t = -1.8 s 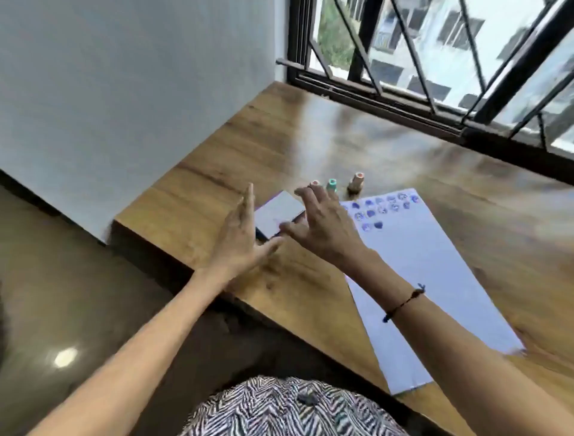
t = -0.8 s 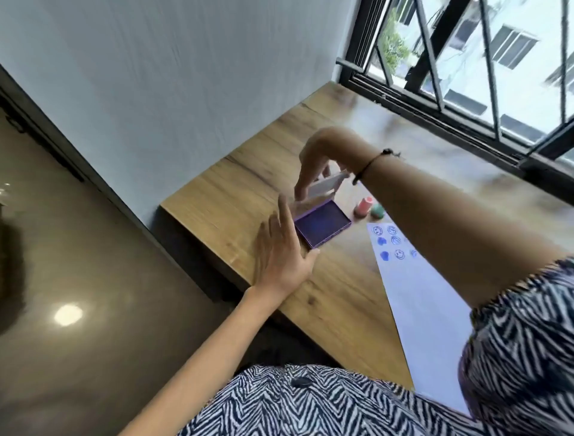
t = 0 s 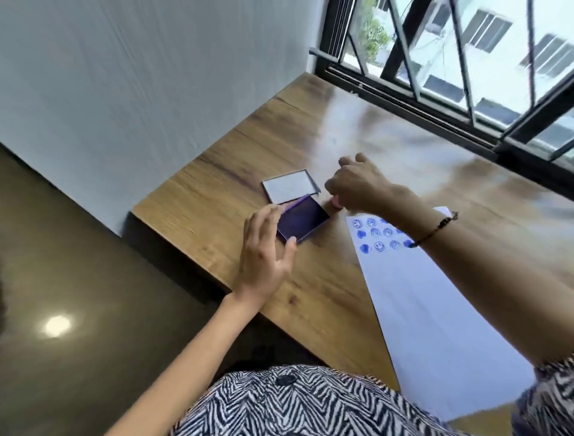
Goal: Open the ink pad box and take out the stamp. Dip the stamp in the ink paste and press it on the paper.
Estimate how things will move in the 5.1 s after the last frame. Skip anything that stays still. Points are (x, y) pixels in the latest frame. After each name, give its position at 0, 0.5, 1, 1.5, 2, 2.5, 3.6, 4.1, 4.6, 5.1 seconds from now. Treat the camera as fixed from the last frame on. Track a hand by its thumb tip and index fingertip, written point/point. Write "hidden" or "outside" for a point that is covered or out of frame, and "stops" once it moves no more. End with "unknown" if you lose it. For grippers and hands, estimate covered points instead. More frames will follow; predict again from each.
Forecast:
pink stamp: (336, 201) (309, 208) (296, 213) (343, 219) (389, 225) (436, 230) (417, 238) (438, 226) (456, 237) (419, 247)
pink stamp cap: hidden (299, 208) (275, 224) (273, 222) (275, 222) (398, 260) (412, 262) (412, 262) (412, 253) (409, 246)
left hand: (292, 233)/(281, 204) (304, 210)/(303, 205) (275, 220)/(276, 218) (275, 221)/(275, 218) (278, 223)/(277, 219) (402, 269)/(396, 257) (414, 265)/(407, 259) (415, 267)/(407, 258) (411, 258)/(410, 251) (407, 247)/(413, 245)
right hand: (335, 196)/(338, 194) (299, 210)/(300, 204) (301, 206)/(295, 208) (298, 217)/(292, 216) (297, 218)/(292, 219) (432, 228)/(427, 222) (416, 236)/(419, 236) (440, 229)/(430, 226) (446, 239)/(450, 235) (409, 241)/(413, 240)

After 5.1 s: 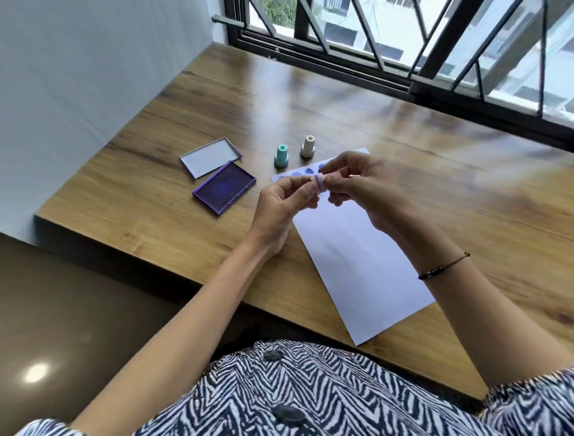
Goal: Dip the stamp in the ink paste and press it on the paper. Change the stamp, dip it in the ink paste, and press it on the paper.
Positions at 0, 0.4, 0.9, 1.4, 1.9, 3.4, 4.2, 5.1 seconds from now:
pink stamp: (327, 182) (282, 201) (260, 242) stops
teal stamp: (282, 156) (282, 156) (282, 156) (277, 152) (241, 178) (247, 162) (362, 173) (357, 174)
pink stamp cap: (319, 183) (277, 204) (260, 247) stops
teal stamp cap: (281, 162) (281, 162) (281, 162) (272, 157) (235, 182) (213, 186) (354, 207) (354, 208)
left hand: (317, 184)/(321, 181) (267, 183)/(273, 188) (229, 184)/(241, 186) (232, 177)/(240, 174) (228, 177)/(230, 181) (213, 182)/(214, 174) (355, 213)/(355, 200) (356, 212)/(355, 200)
right hand: (318, 179)/(321, 176) (280, 200)/(279, 197) (250, 227)/(249, 205) (276, 155)/(270, 150) (242, 176)/(232, 170) (247, 167)/(239, 160) (364, 168)/(358, 167) (359, 173)/(353, 174)

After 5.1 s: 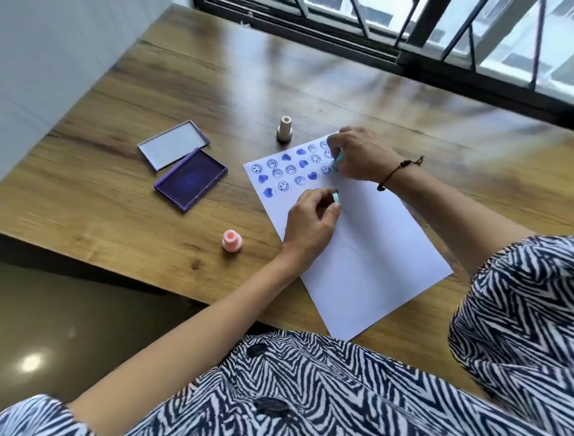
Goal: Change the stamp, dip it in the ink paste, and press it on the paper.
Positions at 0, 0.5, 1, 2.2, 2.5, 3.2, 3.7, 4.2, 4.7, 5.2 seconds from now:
teal stamp: (338, 159) (372, 146) (334, 142) (179, 162) (179, 172) (251, 142) (363, 147) (355, 152) (351, 155) (350, 155)
teal stamp cap: (335, 198) (333, 196) (321, 183) (159, 198) (156, 198) (197, 159) (352, 190) (344, 185) stops
left hand: (337, 203)/(336, 188) (335, 202)/(336, 187) (322, 190)/(321, 172) (161, 201)/(157, 186) (159, 201)/(154, 186) (198, 160)/(199, 150) (350, 197)/(351, 184) (345, 191)/(346, 177) stops
right hand: (340, 158)/(334, 159) (361, 152)/(368, 144) (324, 147)/(326, 139) (184, 160)/(172, 162) (183, 171)/(173, 171) (248, 146)/(245, 138) (361, 151)/(359, 142) (357, 149)/(354, 142) (357, 149)/(351, 148) (358, 149)/(348, 151)

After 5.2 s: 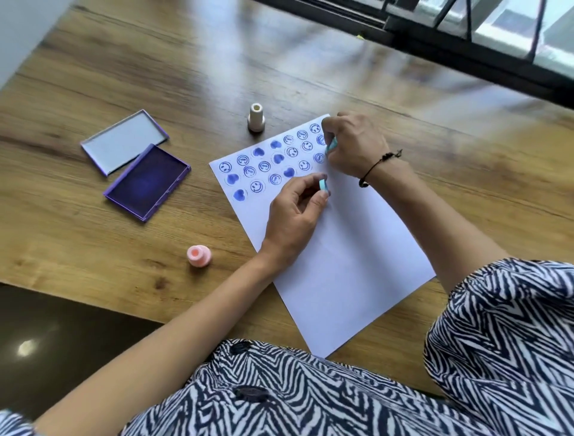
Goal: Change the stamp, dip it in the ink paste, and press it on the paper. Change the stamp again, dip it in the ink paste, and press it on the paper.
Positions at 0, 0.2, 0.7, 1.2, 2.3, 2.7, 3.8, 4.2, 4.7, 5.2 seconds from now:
teal stamp: (331, 147) (332, 145) (383, 143) (321, 163) (201, 217) stops
cream stamp: (257, 118) (257, 118) (257, 118) (257, 118) (257, 118) (252, 123) (138, 156) (207, 150) (288, 143) (363, 137)
teal stamp cap: (323, 185) (325, 185) (326, 183) (302, 163) (202, 222) (205, 219) stops
cream stamp cap: (257, 126) (257, 126) (257, 126) (257, 126) (257, 126) (222, 140) (124, 178) (131, 181) (124, 182) (317, 154)
left hand: (323, 193)/(324, 175) (325, 193)/(326, 174) (327, 191)/(329, 173) (302, 169)/(303, 155) (127, 173)/(139, 183) (147, 163)/(158, 170) (87, 187)/(93, 197) (92, 191)/(102, 195) (89, 194)/(100, 195) (317, 162)/(323, 170)
right hand: (340, 140)/(329, 141) (336, 143)/(328, 143) (378, 147)/(385, 139) (315, 165)/(318, 159) (195, 214)/(188, 204) (255, 116)/(255, 103) (144, 150)/(132, 154) (138, 175)/(134, 176) (138, 176)/(133, 175) (351, 141)/(351, 133)

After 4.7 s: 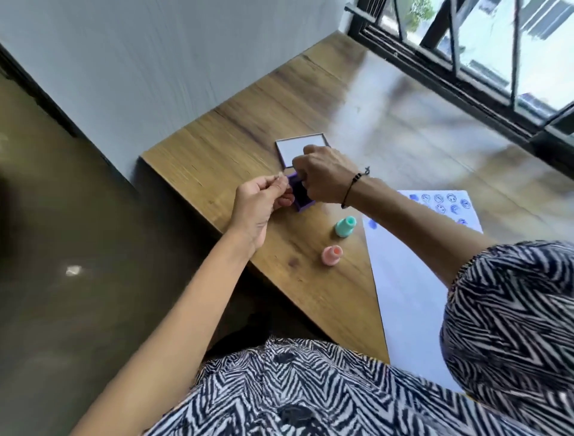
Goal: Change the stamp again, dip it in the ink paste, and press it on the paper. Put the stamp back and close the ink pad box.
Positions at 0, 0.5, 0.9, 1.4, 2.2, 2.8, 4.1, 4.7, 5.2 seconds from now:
cream stamp: (444, 201) (515, 222) (496, 215) (479, 212) (516, 221) (552, 230) (461, 220) (346, 205) (343, 204)
cream stamp cap: (283, 178) (455, 222) (451, 233) (447, 236) (449, 236) (452, 236) (445, 218) (342, 209) (340, 208)
left hand: (285, 178)/(293, 181) (469, 225)/(472, 233) (469, 243)/(463, 242) (460, 243)/(456, 238) (461, 241)/(456, 239) (458, 244)/(456, 240) (435, 212)/(443, 227) (302, 176)/(308, 186) (297, 191)/(282, 173)
right hand: (310, 178)/(305, 176) (496, 221)/(500, 214) (487, 212)/(488, 213) (480, 207)/(473, 203) (472, 212)/(470, 208) (532, 226)/(551, 229) (447, 211)/(448, 210) (346, 200)/(344, 195) (270, 147)/(305, 127)

